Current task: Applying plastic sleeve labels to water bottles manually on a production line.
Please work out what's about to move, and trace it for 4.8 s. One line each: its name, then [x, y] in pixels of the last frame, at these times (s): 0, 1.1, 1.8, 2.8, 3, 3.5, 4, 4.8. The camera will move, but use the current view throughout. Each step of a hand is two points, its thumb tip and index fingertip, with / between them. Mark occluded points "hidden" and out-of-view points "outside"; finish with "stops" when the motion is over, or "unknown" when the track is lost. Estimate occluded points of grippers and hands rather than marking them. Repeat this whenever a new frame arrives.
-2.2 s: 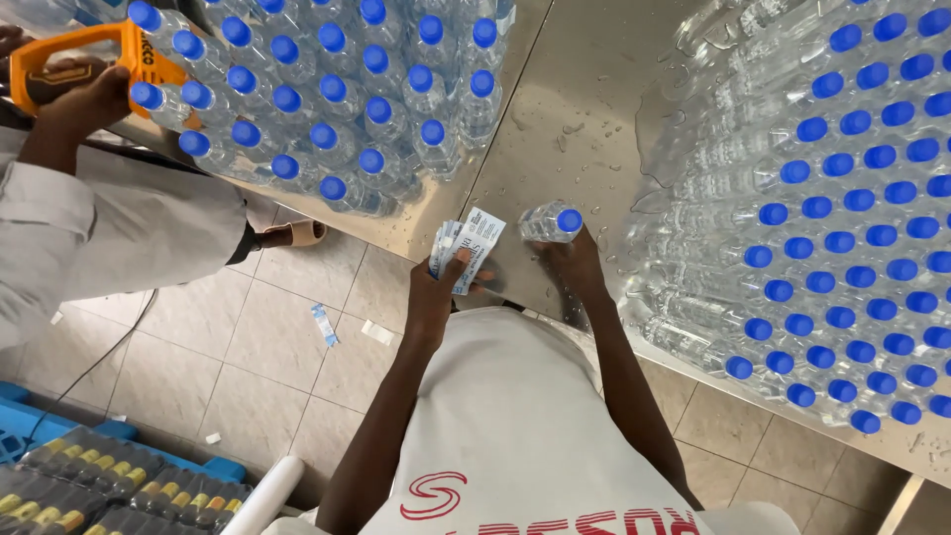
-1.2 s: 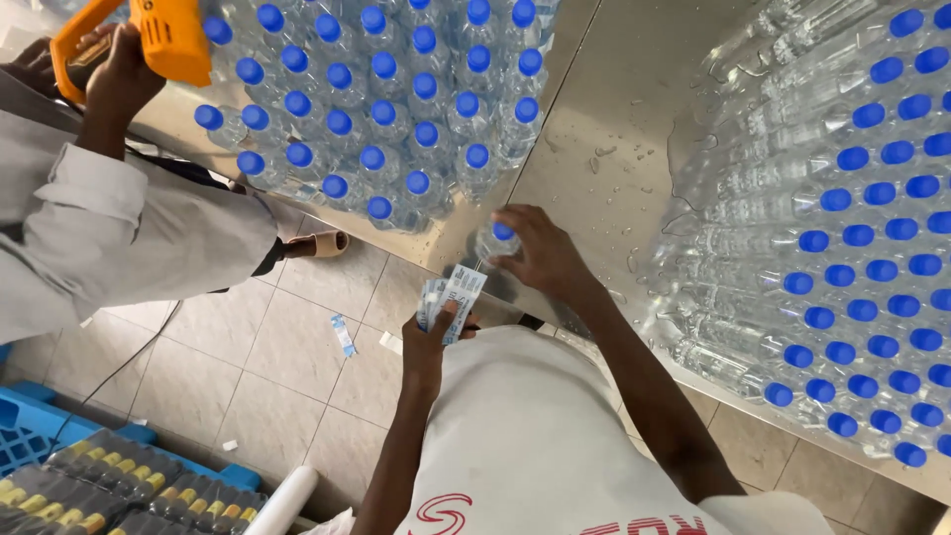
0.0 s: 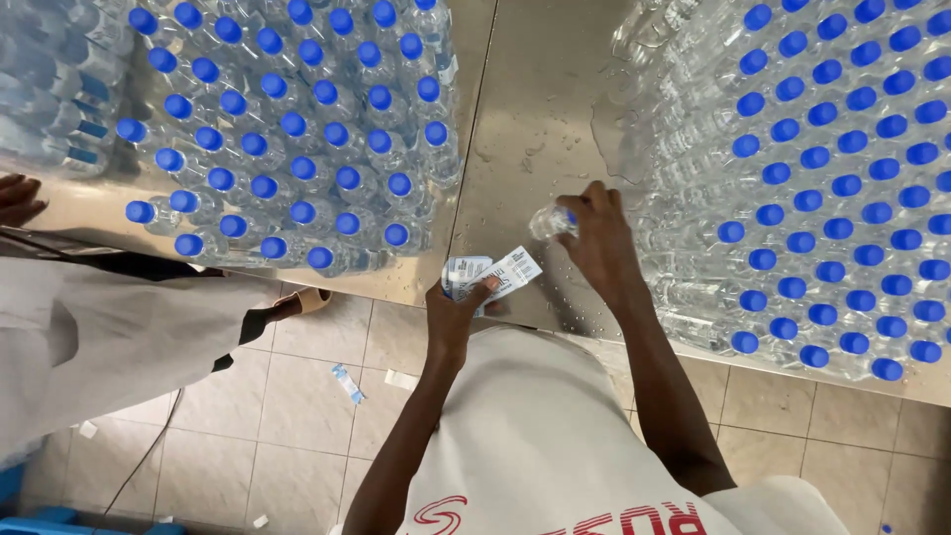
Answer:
stack of sleeve labels: [483, 278] [454, 294] [433, 300] [432, 287] [440, 287] [458, 256] [463, 239] [482, 219]
blue-capped water bottle: [551, 223] [539, 226] [534, 226] [540, 224] [536, 225] [503, 25] outside outside
plastic sleeve label: [516, 269] [545, 221] [533, 226] [535, 224] [527, 223] [501, 22] outside outside
left hand: [503, 276]/[484, 267] [453, 277]/[471, 278] [434, 281]/[450, 284] [436, 268]/[454, 276] [445, 266]/[461, 275] [461, 247]/[483, 251] [470, 228]/[483, 235] [506, 211]/[493, 225]
right hand: [560, 239]/[561, 207] [560, 220]/[562, 204] [522, 243]/[563, 191] [516, 235]/[541, 198] [524, 248]/[567, 191] [482, 30]/outside outside [555, 122]/[554, 66]

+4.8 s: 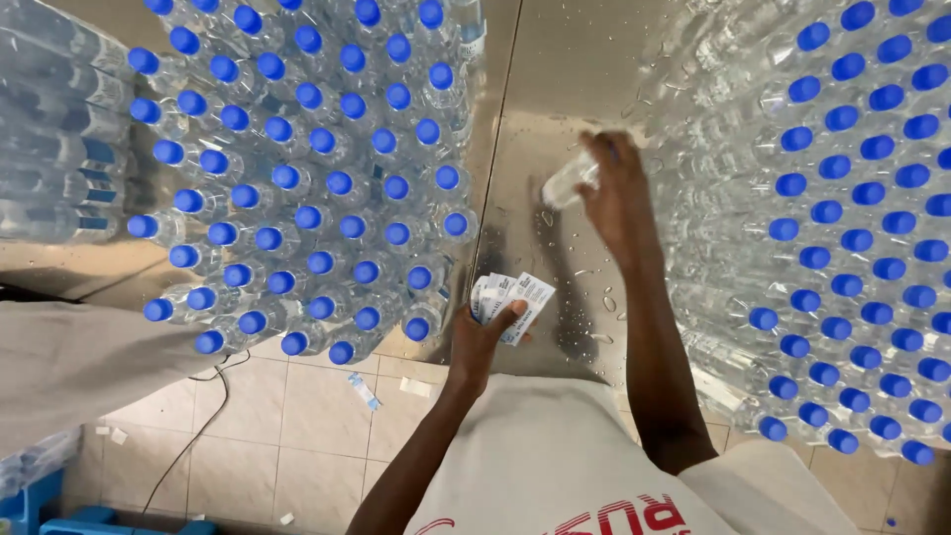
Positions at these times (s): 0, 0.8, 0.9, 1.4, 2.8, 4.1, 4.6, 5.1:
stack of sleeve labels: [508, 303] [495, 316] [489, 321] [485, 326] [487, 323] [522, 326] [505, 320] [508, 335]
blue-capped water bottle: [572, 178] [559, 240] [559, 240] [559, 240] [563, 230] [485, 76] stops
blue-capped water bottle: hidden hidden hidden hidden hidden hidden [573, 174] [533, 256]
plastic sleeve label: [530, 296] [543, 307] [560, 282] [565, 232] [561, 229] [487, 94] stops
left hand: [534, 301]/[519, 305] [525, 310]/[516, 309] [509, 308]/[512, 310] [502, 313]/[510, 317] [503, 308]/[509, 309] [511, 321]/[528, 286] [492, 301]/[527, 293] [497, 316]/[536, 319]
right hand: [582, 187]/[583, 135] [555, 297]/[561, 265] [579, 276]/[587, 254] [593, 241]/[599, 225] [539, 249]/[582, 206] outside [573, 191]/[592, 144] [530, 294]/[545, 251]

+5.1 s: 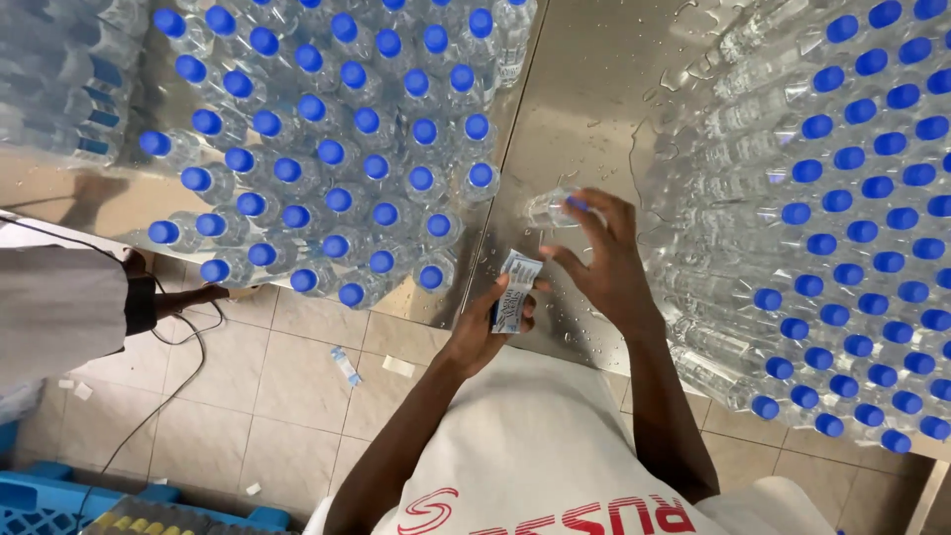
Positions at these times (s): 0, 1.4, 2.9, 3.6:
stack of sleeve labels: [516, 291] [513, 285] [501, 288] [498, 315]
blue-capped water bottle: [550, 211] [555, 208] [557, 189] outside
plastic sleeve label: hidden [564, 206] [552, 194] outside
left hand: [506, 271]/[544, 279] [503, 272]/[534, 288] [492, 273]/[528, 287] [494, 310]/[508, 297]
right hand: [543, 249]/[562, 206] [564, 236]/[594, 202] [542, 212]/[564, 154] outside

